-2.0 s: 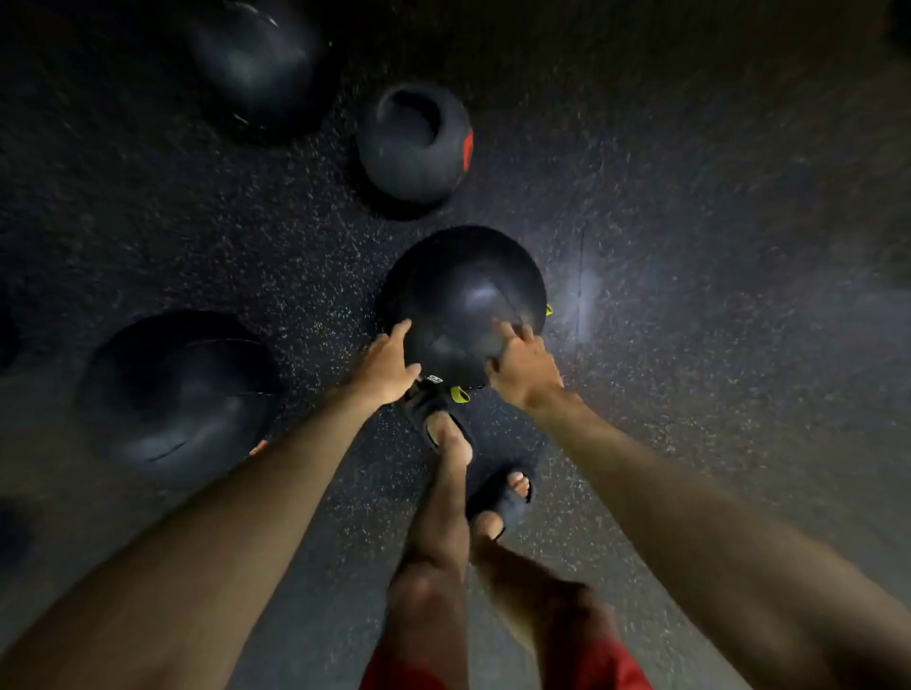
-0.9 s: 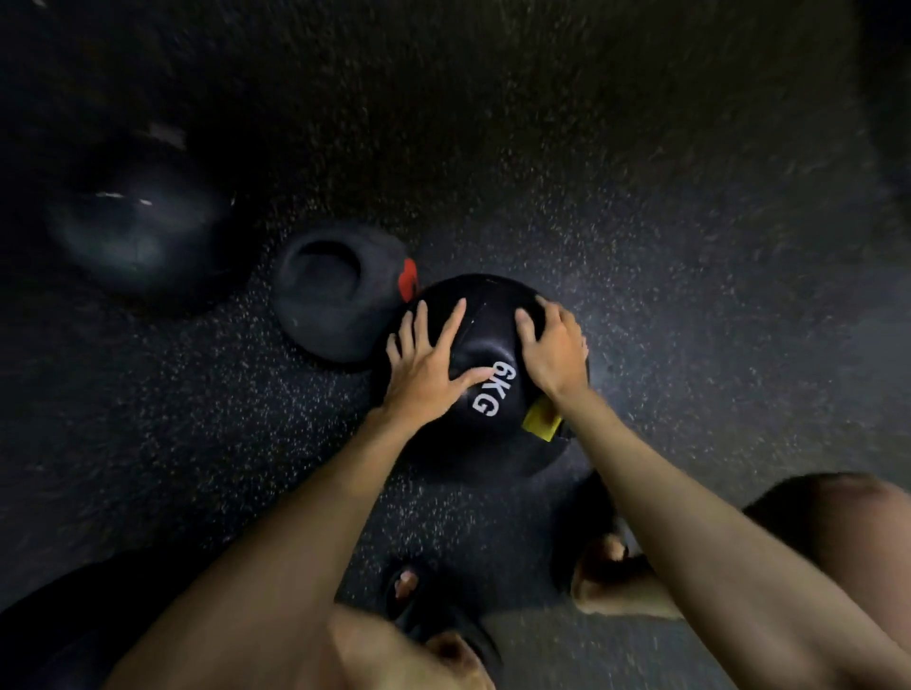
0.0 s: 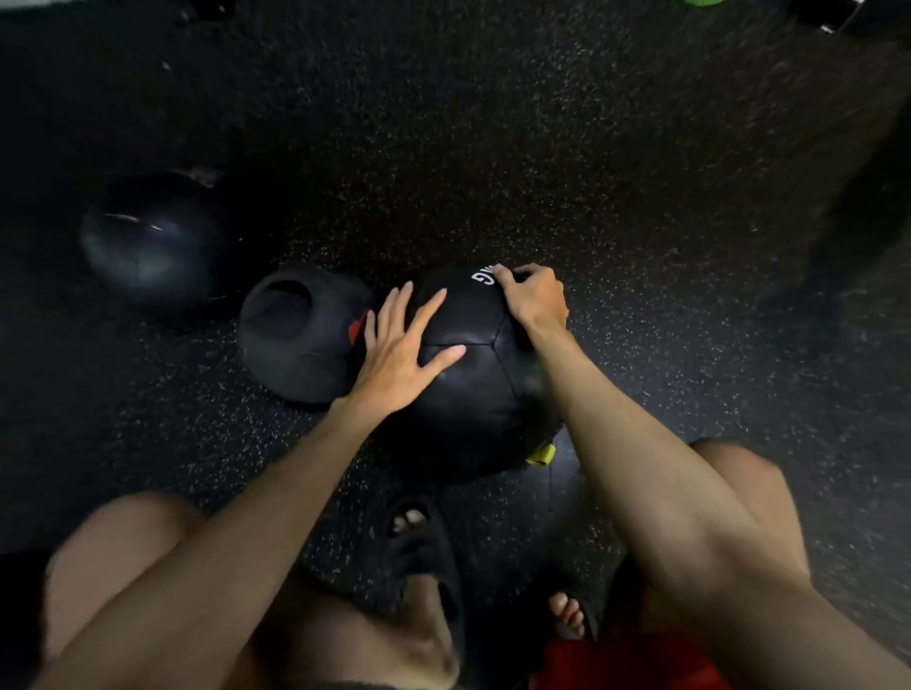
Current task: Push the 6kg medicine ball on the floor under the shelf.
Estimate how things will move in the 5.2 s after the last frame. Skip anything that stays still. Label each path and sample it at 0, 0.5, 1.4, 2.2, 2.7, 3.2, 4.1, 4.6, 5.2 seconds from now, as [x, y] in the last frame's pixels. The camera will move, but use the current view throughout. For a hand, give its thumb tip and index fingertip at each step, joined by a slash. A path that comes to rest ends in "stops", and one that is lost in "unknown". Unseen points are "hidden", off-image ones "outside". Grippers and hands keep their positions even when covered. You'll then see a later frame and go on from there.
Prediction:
black 6kg medicine ball with yellow tabs: [463, 370] [474, 318] [472, 240] [491, 168] [489, 128] [491, 86] [493, 24] [489, 8] outside
left hand: [457, 352]/[438, 296] [478, 210]/[462, 207] [466, 166]/[444, 137] [486, 77]/[453, 62] [487, 39]/[459, 13] outside outside outside outside
right hand: [495, 266]/[510, 275] [492, 272]/[513, 241] [491, 138]/[503, 134] [518, 58]/[516, 64] [526, 6]/[532, 23] outside outside outside outside

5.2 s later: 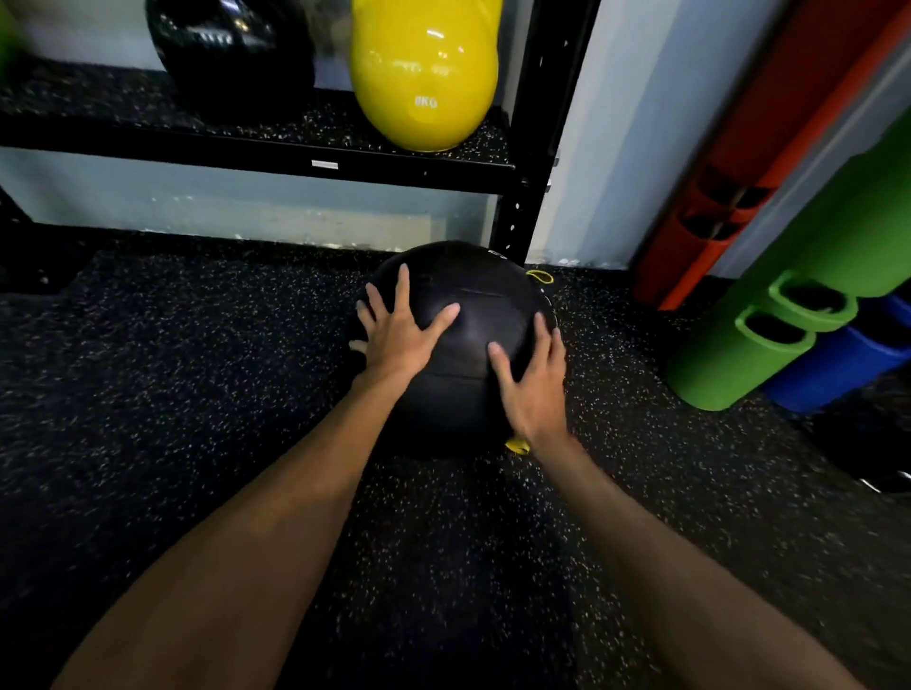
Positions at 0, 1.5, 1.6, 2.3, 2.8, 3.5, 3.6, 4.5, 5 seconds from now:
black 6kg medicine ball with yellow tabs: [455, 346] [369, 376] stops

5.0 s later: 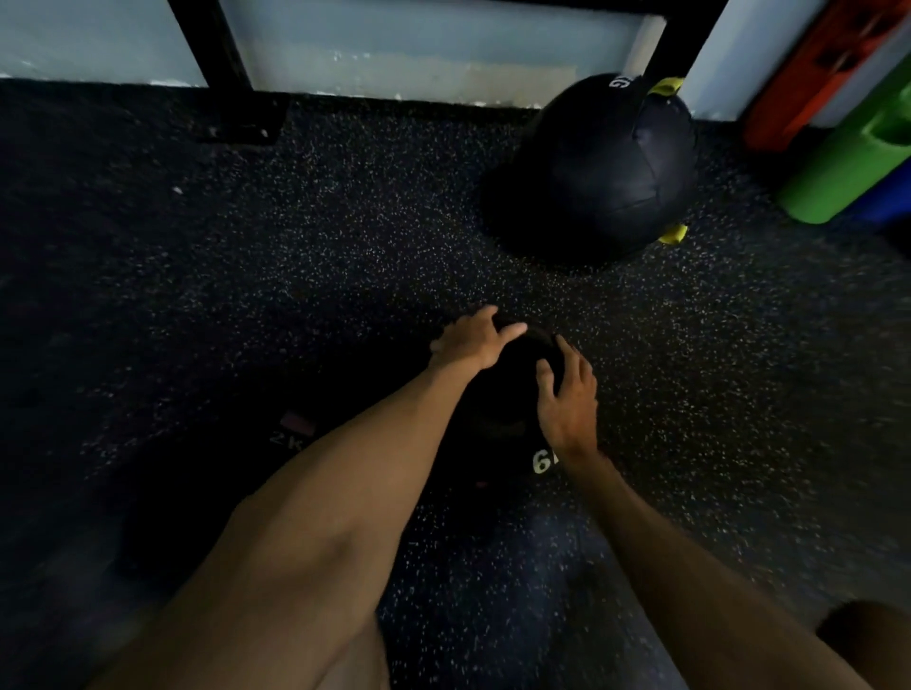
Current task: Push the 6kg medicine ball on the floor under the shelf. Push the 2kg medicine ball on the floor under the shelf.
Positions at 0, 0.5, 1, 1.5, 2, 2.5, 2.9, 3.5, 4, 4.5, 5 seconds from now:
grey 6kg medicine ball with red handprint: [498, 398] [470, 365] [447, 302] [448, 249] [459, 198] [452, 169] [455, 161] [451, 173] stops
black 2kg medicine ball: [249, 477] hidden hidden hidden hidden hidden hidden hidden [169, 554] [160, 448] [203, 338]
left hand: [521, 324]/[491, 315] [443, 278]/[430, 294] [379, 247]/[381, 265] [438, 187]/[423, 178] [451, 146]/[431, 134] [443, 148]/[417, 121] [449, 134]/[418, 113] [347, 267]/[349, 277] [166, 452]/[127, 446] [201, 362]/[144, 369] [205, 306]/[190, 281]
right hand: [537, 360]/[554, 338] [486, 329]/[506, 303] [470, 232]/[479, 226] [466, 231]/[490, 207] [462, 185]/[492, 165] [454, 142]/[491, 132] [466, 161]/[490, 138] [406, 239]/[406, 250] [229, 493]/[267, 454] [176, 444]/[247, 388] [249, 283]/[296, 287]

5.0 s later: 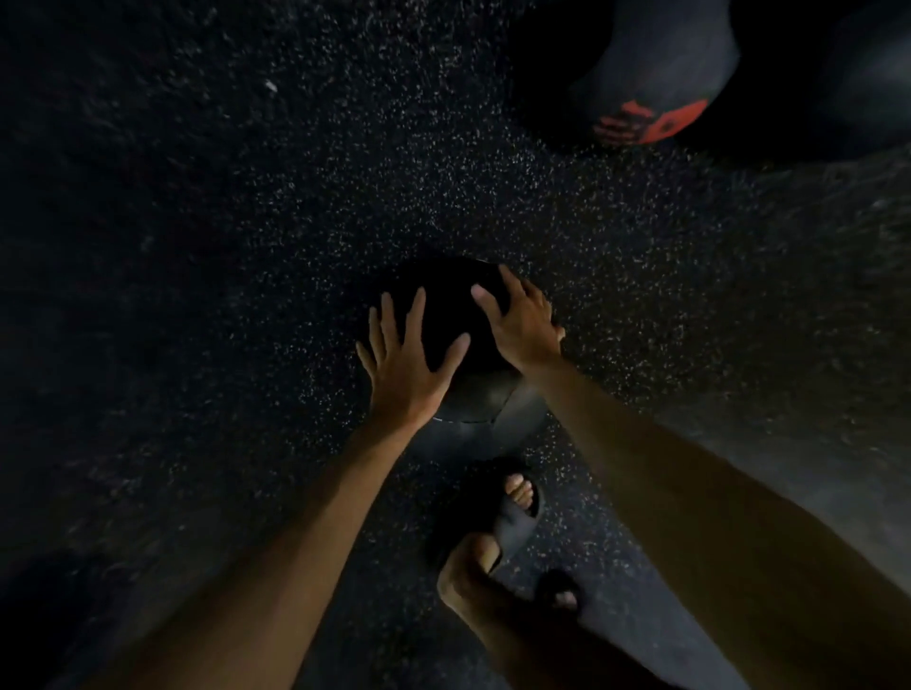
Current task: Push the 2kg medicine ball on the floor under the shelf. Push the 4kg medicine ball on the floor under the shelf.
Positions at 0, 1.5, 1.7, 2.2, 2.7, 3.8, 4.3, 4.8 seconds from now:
black 2kg medicine ball: [455, 359] [451, 183] [445, 174] [443, 96] [453, 49] [482, 79] stops
left hand: [459, 333]/[420, 292] [449, 99]/[427, 64] [434, 146]/[417, 55] [426, 100]/[371, 39] [426, 38]/outside unknown
right hand: [477, 287]/[503, 269] [473, 68]/[491, 75] [480, 51]/[493, 65] [479, 57]/[515, 24] [500, 30]/outside unknown

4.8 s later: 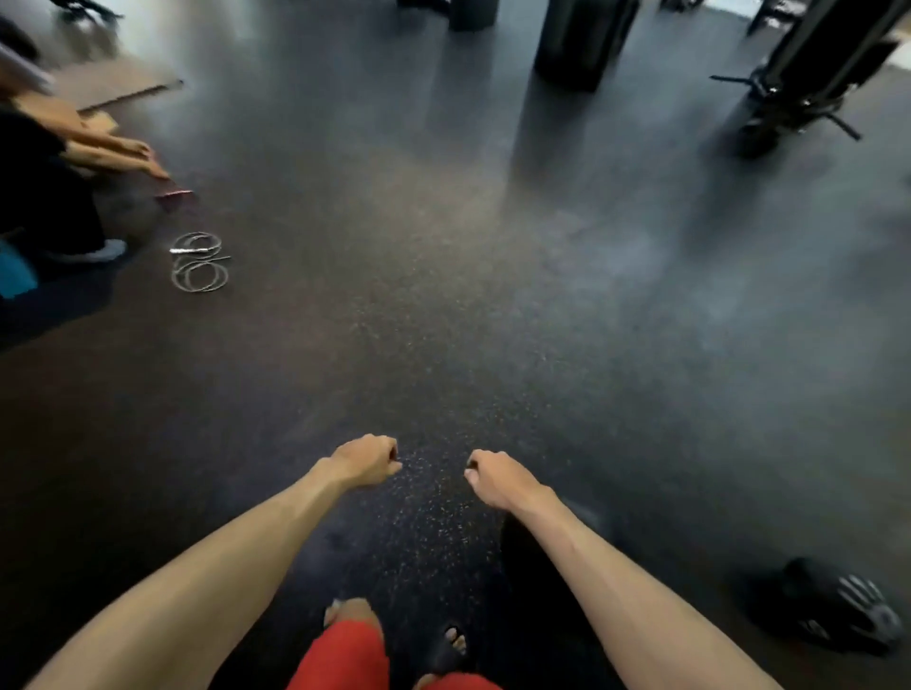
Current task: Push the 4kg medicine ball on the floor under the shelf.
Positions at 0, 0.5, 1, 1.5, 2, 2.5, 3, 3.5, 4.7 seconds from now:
black 4kg medicine ball with orange tabs: [555, 555] [555, 555] [555, 555] [555, 555] [555, 555] [555, 555] [561, 542] [533, 583] outside
left hand: [398, 463]/[389, 463] [511, 355]/[504, 354] [617, 356]/[616, 358] [731, 435]/[728, 440] [759, 503]/[752, 509] [687, 496]/[683, 502] [603, 513]/[603, 548] [562, 552]/[567, 589] outside
right hand: [467, 469]/[471, 469] [563, 386]/[563, 392] [640, 404]/[640, 411] [727, 474]/[720, 482] [726, 510]/[714, 518] [648, 476]/[643, 474] [589, 502]/[567, 525] [539, 588]/[515, 597] outside

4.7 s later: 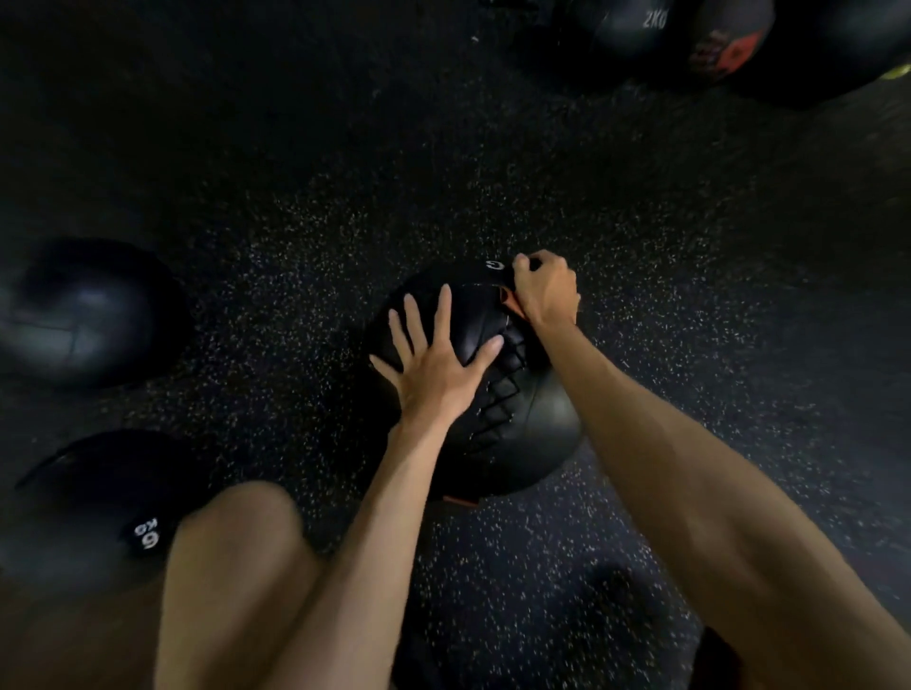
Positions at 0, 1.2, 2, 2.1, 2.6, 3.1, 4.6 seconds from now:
black 4kg medicine ball with orange tabs: [477, 378] [475, 261] [485, 197] [493, 192] [485, 159] [489, 132] [488, 58]
left hand: [492, 333]/[440, 285] [485, 158]/[449, 132] [506, 92]/[468, 66] [509, 83]/[471, 56] [476, 13]/[460, 37] [480, 26]/outside outside
right hand: [525, 254]/[521, 266] [516, 126]/[516, 145] [524, 64]/[531, 81] [528, 55]/[531, 76] [499, 28]/[520, 25] outside/[511, 7] outside

